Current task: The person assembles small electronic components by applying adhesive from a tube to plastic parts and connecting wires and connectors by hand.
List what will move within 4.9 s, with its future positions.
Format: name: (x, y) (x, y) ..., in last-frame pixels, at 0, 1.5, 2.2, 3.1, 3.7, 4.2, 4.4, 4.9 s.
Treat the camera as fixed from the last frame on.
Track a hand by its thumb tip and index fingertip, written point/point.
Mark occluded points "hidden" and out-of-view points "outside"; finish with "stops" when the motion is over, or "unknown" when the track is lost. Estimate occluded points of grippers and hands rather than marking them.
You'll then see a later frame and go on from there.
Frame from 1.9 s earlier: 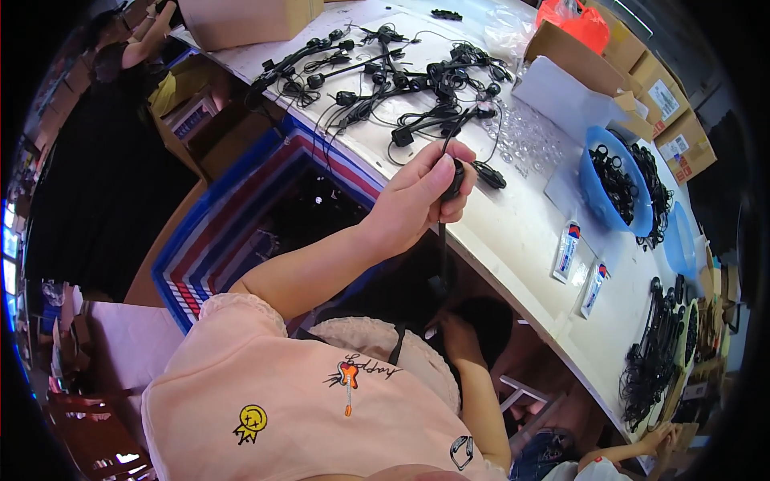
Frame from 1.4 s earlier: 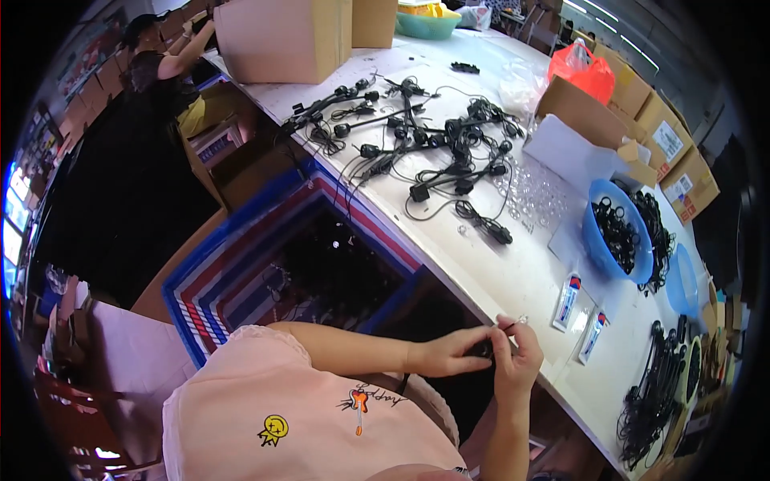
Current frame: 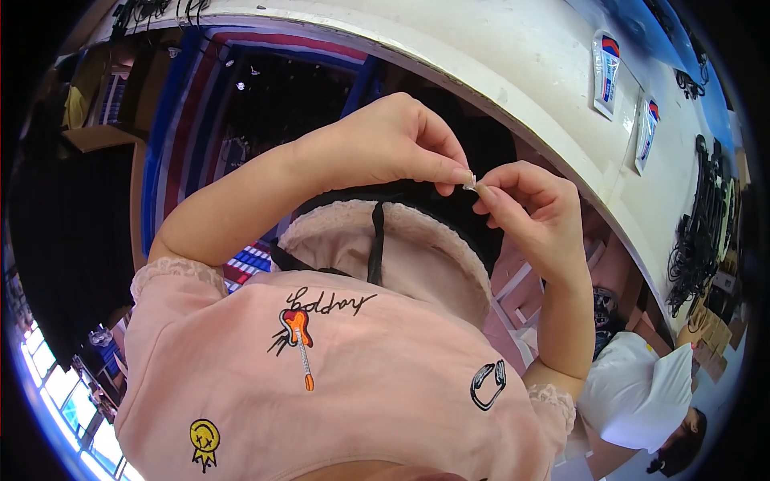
black gooseneck lamp with cord: (472, 185) (511, 160) (506, 157) (481, 159) (455, 113) (440, 111) (456, 116) (469, 162)
white adhesive tube: (606, 72) (606, 72) (606, 72) (606, 72) (606, 72) (599, 75) (601, 80) (544, 233)
left hand: (459, 179)/(457, 178) (502, 161)/(497, 163) (498, 154)/(497, 158) (477, 202)/(505, 141) (491, 139)/(481, 135) (475, 146)/(461, 130) (478, 146)/(465, 129) (471, 188)/(473, 171)
right hand: (486, 194)/(481, 191) (510, 179)/(520, 167) (503, 182)/(511, 166) (501, 169)/(504, 162) (556, 150)/(558, 128) (588, 36)/(608, 57) (591, 37)/(596, 61) (524, 213)/(531, 228)

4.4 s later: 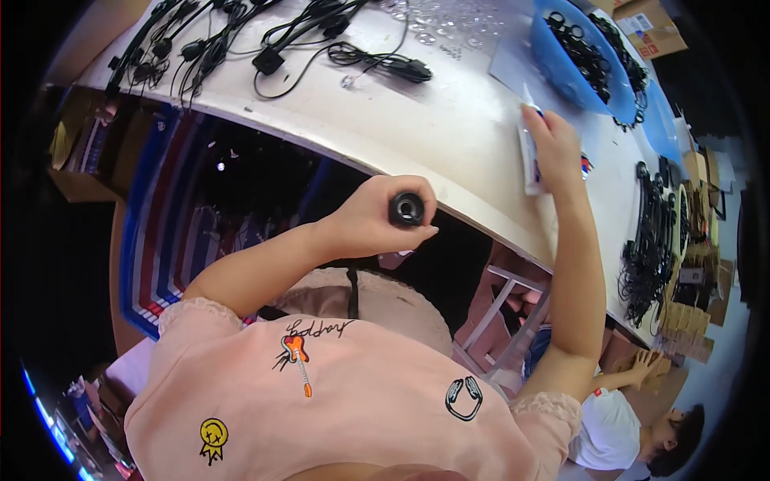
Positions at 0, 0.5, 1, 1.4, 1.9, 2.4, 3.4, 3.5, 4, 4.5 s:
black gooseneck lamp with cord: (405, 210) (419, 243) (419, 252) (418, 248) (416, 251) (417, 246) (429, 251) (433, 256) (444, 201) (444, 218)
white adhesive tube: (532, 147) (481, 299) (470, 301) (471, 295) (486, 287) (473, 301) (519, 161) (527, 144) (529, 132) (529, 132)
left hand: (424, 232)/(413, 221) (422, 264)/(422, 250) (412, 274)/(419, 258) (413, 266)/(419, 251) (414, 265)/(424, 250) (417, 266)/(424, 251) (422, 278)/(446, 255) (428, 284)/(455, 257) (447, 230)/(470, 172) (454, 256)/(478, 208)
right hand: (523, 110)/(528, 129) (462, 282)/(470, 292) (450, 281)/(457, 295) (450, 269)/(450, 286) (460, 256)/(457, 273) (452, 266)/(453, 287) (527, 133)/(524, 150) (535, 117)/(534, 132) (406, 270)/(404, 232) (398, 245)/(392, 234)

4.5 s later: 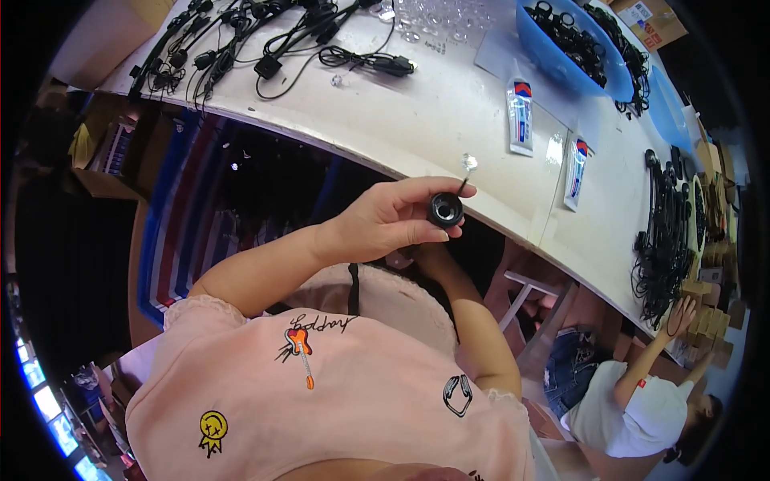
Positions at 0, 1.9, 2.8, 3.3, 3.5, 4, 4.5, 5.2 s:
black gooseneck lamp with cord: (444, 210) (411, 252) (396, 229) (410, 247) (406, 245) (408, 240) (408, 252) (403, 247)
left hand: (439, 237)/(464, 190) (404, 242)/(426, 248) (396, 249)/(419, 213) (390, 254)/(413, 247) (387, 249)/(408, 249) (391, 263)/(416, 239) (386, 260)/(410, 249) (386, 249)/(407, 245)
right hand: (405, 243)/(399, 233) (386, 252)/(383, 247) (401, 248)/(399, 245) (402, 250)/(397, 246) (400, 253)/(394, 249) (402, 252)/(401, 249) (403, 257)/(406, 257) (393, 267)/(392, 262)

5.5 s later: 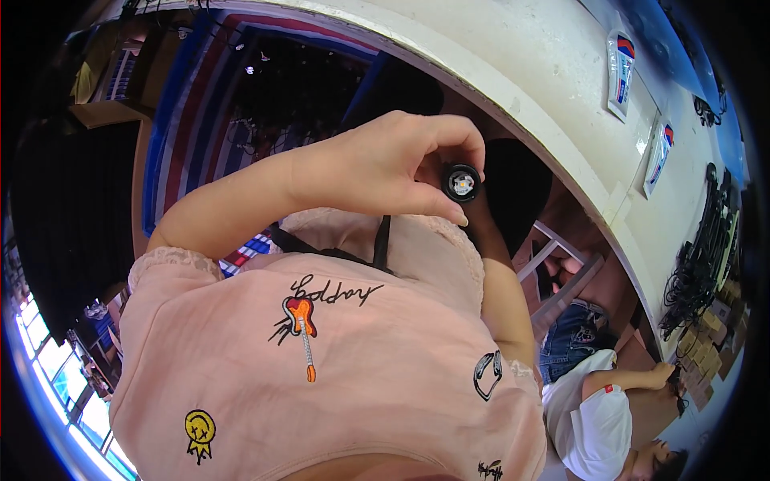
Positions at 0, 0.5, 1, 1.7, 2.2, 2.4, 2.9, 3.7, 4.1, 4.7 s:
black gooseneck lamp with cord: (461, 183) (456, 198) (443, 183) (439, 109) (412, 96) (433, 86) (485, 82) (501, 121) (506, 124) (491, 144)
small clear lens: hidden hidden hidden hidden outside (543, 19) (538, 21) (509, 125) (514, 128) (503, 147)
black ring cap: hidden hidden hidden hidden hidden hidden hidden hidden (658, 20) (527, 49)
left hand: (443, 203)/(481, 169) (437, 205)/(467, 202) (428, 189)/(450, 190) (438, 150)/(470, 104) (409, 142)/(456, 95) (418, 128)/(470, 85) (466, 92)/(505, 101) (490, 149)/(521, 133) (499, 141)/(517, 135) (468, 172)/(509, 141)
right hand: (442, 175)/(437, 172) (445, 186)/(445, 183) (434, 193)/(432, 189) (483, 219)/(481, 212) outside (548, 7)/(558, 17) (540, 28)/(550, 23) unknown

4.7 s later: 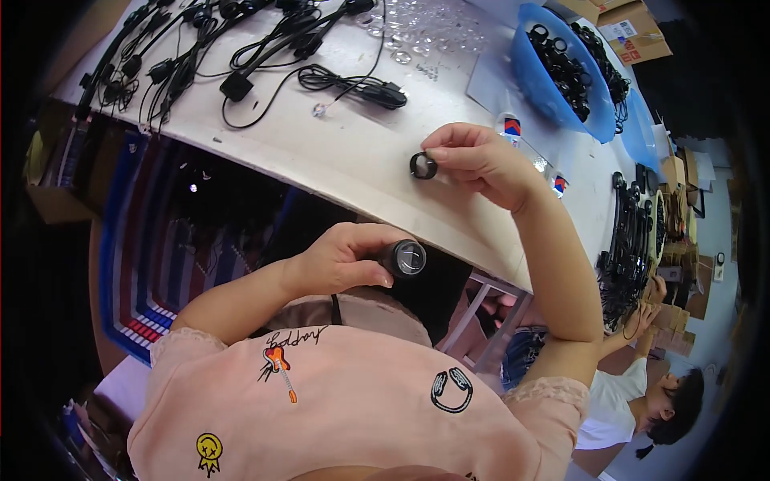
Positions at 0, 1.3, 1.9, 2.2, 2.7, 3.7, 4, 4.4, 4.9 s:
black gooseneck lamp with cord: (401, 257) (453, 305) (453, 301) (456, 294) (462, 302) (714, 289) (687, 225) hidden hidden
black ring cap: (422, 166) (475, 305) (476, 300) (479, 297) (488, 307) hidden hidden hidden hidden
left hand: (387, 282)/(414, 251) (445, 322)/(452, 305) (448, 323)/(451, 299) (444, 316)/(452, 291) (456, 324)/(455, 297) (474, 252)/(497, 226) (411, 243)/(429, 229) (280, 87)/(294, 65) outside
right hand: (436, 153)/(428, 149) (462, 330)/(474, 291) (461, 324)/(478, 292) (466, 323)/(484, 277) (477, 320)/(493, 293) unknown

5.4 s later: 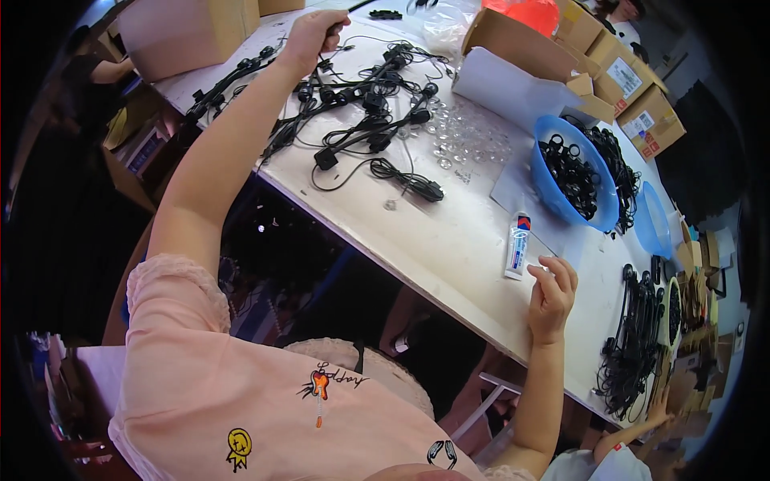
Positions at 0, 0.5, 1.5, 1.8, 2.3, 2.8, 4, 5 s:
black gooseneck lamp with cord: (356, 7) (433, 257) (385, 216) (375, 211) (413, 313) (433, 318) (418, 340) (433, 337)
left hand: (346, 15)/(346, 26) (367, 236)/(375, 211) (311, 145)/(355, 131) (306, 139)/(345, 130) (450, 362)/(459, 348) (416, 331)/(426, 317) (408, 337)/(407, 338) (422, 342)/(419, 342)
right hand: (542, 281)/(534, 269) (483, 314)/(497, 304) (422, 324)/(421, 317) (415, 329)/(415, 323) (430, 327)/(429, 310) (443, 333)/(444, 328) (429, 344)/(428, 344) (439, 344)/(442, 336)

